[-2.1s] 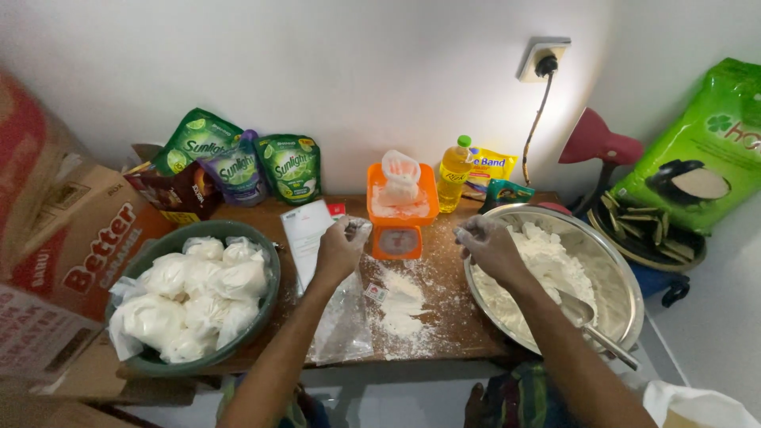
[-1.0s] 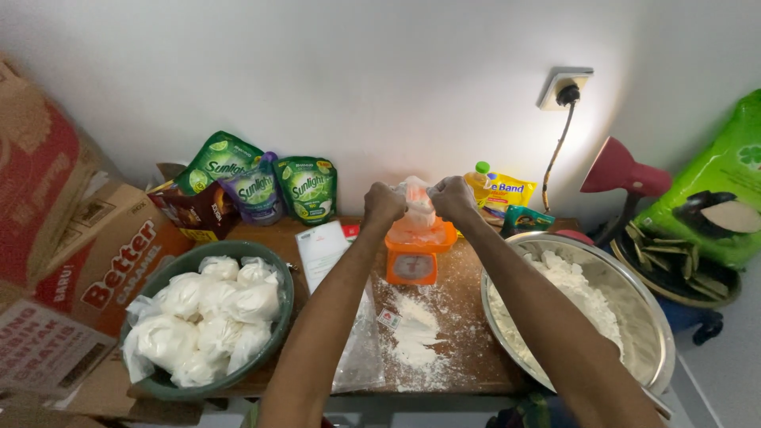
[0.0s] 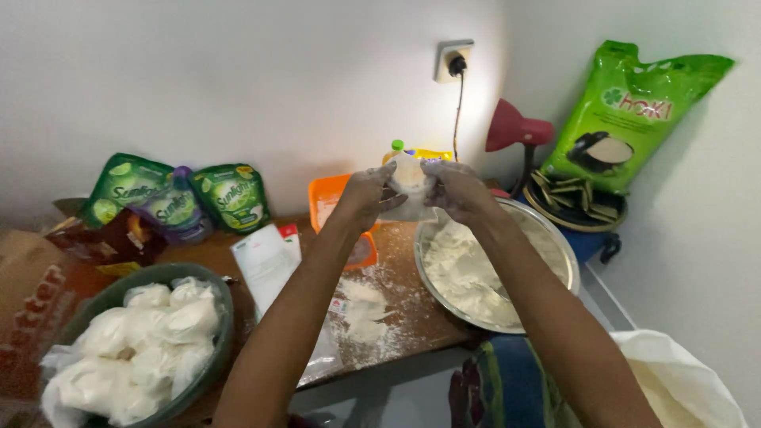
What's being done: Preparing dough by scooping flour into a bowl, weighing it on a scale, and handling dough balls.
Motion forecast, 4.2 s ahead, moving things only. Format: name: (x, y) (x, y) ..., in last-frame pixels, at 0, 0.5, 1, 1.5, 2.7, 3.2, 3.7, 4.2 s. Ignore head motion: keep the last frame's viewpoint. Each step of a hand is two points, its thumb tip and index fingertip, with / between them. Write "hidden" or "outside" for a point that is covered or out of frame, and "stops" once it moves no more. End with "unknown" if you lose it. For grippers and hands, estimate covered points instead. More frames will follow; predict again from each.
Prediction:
small clear plastic bag of flour: (409, 190) (470, 247) (464, 262) (459, 261) (458, 260) (460, 261) (465, 261) (468, 261)
metal flour scoop: (536, 298) (536, 298) (521, 287) (511, 279) (520, 269) (525, 259) (501, 249) (488, 248)
left hand: (394, 162)/(394, 173) (460, 230)/(452, 240) (453, 254)/(453, 249) (455, 262)/(456, 245) (457, 263)/(456, 245) (456, 265)/(457, 244) stops
right hand: (421, 164)/(422, 172) (481, 232)/(482, 237) (510, 273)/(522, 255) (535, 304)/(543, 298) (553, 285)/(553, 275) (565, 285)/(566, 271) (536, 268)/(539, 270) (529, 266)/(531, 266)

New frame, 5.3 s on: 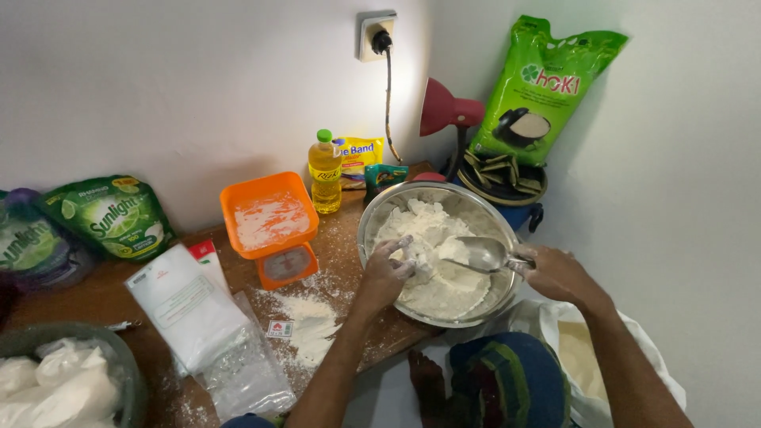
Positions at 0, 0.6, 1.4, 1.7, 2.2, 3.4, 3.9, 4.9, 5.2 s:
metal flour scoop: (485, 254) (480, 271) (512, 276) stops
left hand: (411, 265)/(408, 240) (408, 266)/(405, 239) (412, 263)/(404, 237) (408, 256)/(402, 248) (404, 253)/(399, 249) (404, 253)/(398, 249) (403, 251)/(400, 235) (404, 253)/(405, 247) (414, 249)/(418, 244)
right hand: (511, 266)/(511, 253) (499, 287)/(500, 286) (428, 253)/(430, 255) (430, 243)/(431, 246) (433, 247)/(429, 241) (432, 241)/(434, 238) (420, 235)/(420, 234) (433, 239)/(432, 237) (448, 233)/(442, 230)

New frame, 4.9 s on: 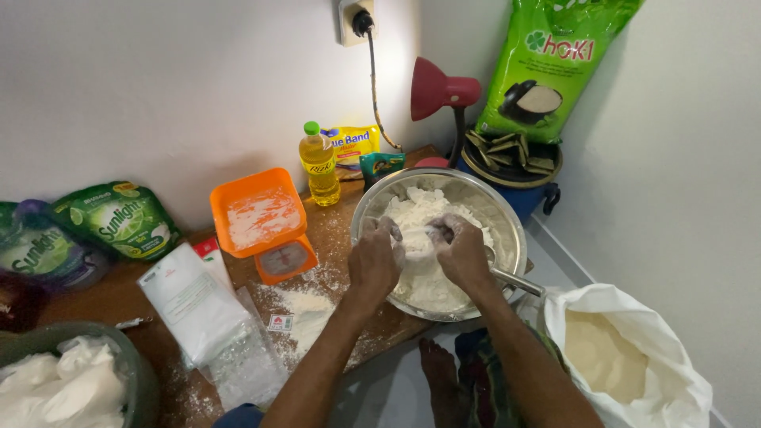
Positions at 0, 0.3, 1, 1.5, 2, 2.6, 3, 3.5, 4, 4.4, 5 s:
small clear plastic bag of flour: (417, 247) (426, 249) (427, 247) (408, 212) (257, 172) (240, 194) (239, 197) stops
left hand: (395, 247)/(396, 241) (406, 242)/(410, 236) (415, 250)/(422, 229) (401, 203)/(400, 180) (240, 149)/(240, 132) (221, 177)/(220, 163) (219, 184)/(218, 168) (211, 188)/(202, 176) (209, 199)/(198, 188) (197, 214)/(187, 215) (213, 216)/(208, 209)
right hand: (426, 231)/(426, 228) (443, 224)/(437, 220) (440, 224)/(436, 220) (425, 183)/(420, 177) (271, 128)/(271, 123) (246, 155)/(245, 152) (240, 166)/(244, 159) (239, 167)/(246, 154) (270, 179)/(272, 168) (315, 217)/(311, 207) (322, 222)/(319, 215)

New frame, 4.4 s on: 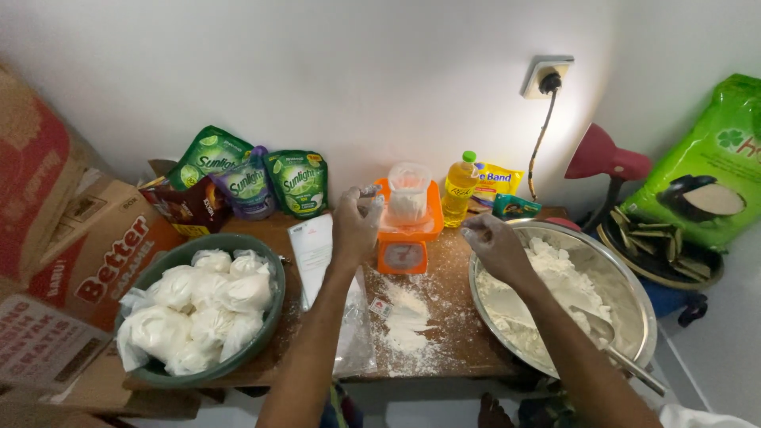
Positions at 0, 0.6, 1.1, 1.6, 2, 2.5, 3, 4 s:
small clear plastic bag of flour: (408, 195) (408, 195) (409, 195) (414, 181) (481, 196) (532, 287) (532, 294) (520, 295)
metal flour scoop: (601, 333) (601, 333) (601, 333) (601, 333) (601, 333) (601, 333) (601, 333) (610, 316)
left hand: (382, 199)/(370, 197) (391, 205)/(386, 198) (399, 172)/(383, 179) (402, 167)/(393, 165) (474, 172)/(466, 170) (520, 275)/(509, 271) (514, 283)/(521, 280) (510, 294)/(518, 275)
right hand: (464, 235)/(461, 225) (468, 242)/(466, 235) (418, 169)/(433, 172) (432, 157)/(432, 160) (503, 167)/(505, 168) (550, 275)/(550, 275) (563, 286)/(565, 285) (632, 335)/(639, 337)

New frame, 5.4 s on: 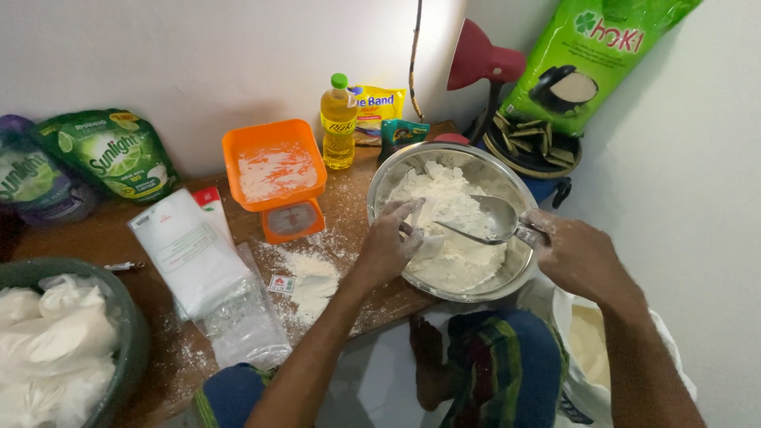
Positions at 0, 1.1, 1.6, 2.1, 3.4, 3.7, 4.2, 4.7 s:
small clear plastic bag of flour: (427, 234) (433, 233) (438, 225) (439, 221) (442, 229) (443, 229) (468, 228) (446, 230)
metal flour scoop: (490, 221) (462, 214) (459, 201) (508, 233) (480, 246) stops
left hand: (422, 234)/(419, 199) (427, 241)/(433, 203) (432, 239)/(435, 202) (429, 237)/(434, 200) (431, 239)/(435, 204) (431, 236)/(433, 205) (456, 225)/(457, 201) (428, 209)/(430, 196)
right hand: (541, 246)/(519, 217) (502, 214)/(512, 223) (488, 205)/(506, 215) (538, 250)/(542, 257) (464, 220)/(464, 225) (459, 228)/(463, 225) (481, 221)/(486, 217) (469, 215)/(473, 216)

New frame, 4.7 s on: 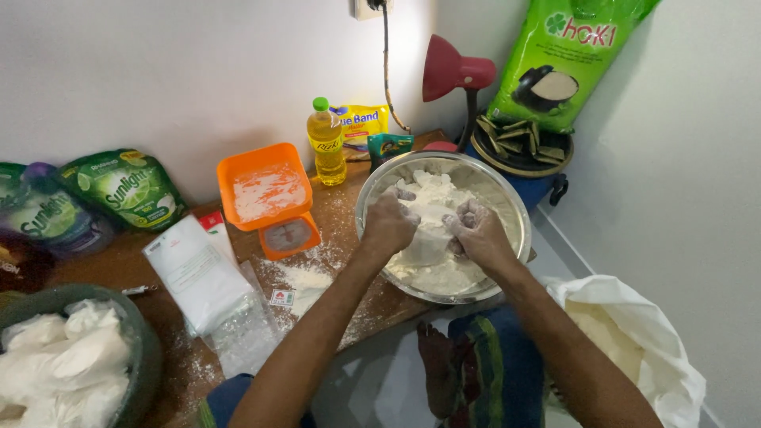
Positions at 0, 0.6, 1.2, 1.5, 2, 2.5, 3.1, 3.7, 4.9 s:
small clear plastic bag of flour: (428, 235) (437, 162) (434, 148) (391, 136) (263, 150) (256, 171) (251, 169) (248, 171) (251, 196)
left hand: (410, 217)/(413, 204) (427, 116)/(420, 116) (421, 98)/(417, 98) (373, 81)/(371, 84) (235, 101)/(235, 103) (227, 129)/(227, 132) (225, 136)/(221, 142) (221, 130)/(217, 142) (208, 149)/(203, 144)
right hand: (447, 219)/(452, 220) (471, 131)/(477, 132) (472, 114)/(473, 113) (415, 96)/(421, 96) (272, 103)/(280, 101) (260, 127)/(269, 125) (243, 129)/(269, 130) (244, 124)/(273, 133) (275, 154)/(279, 152)

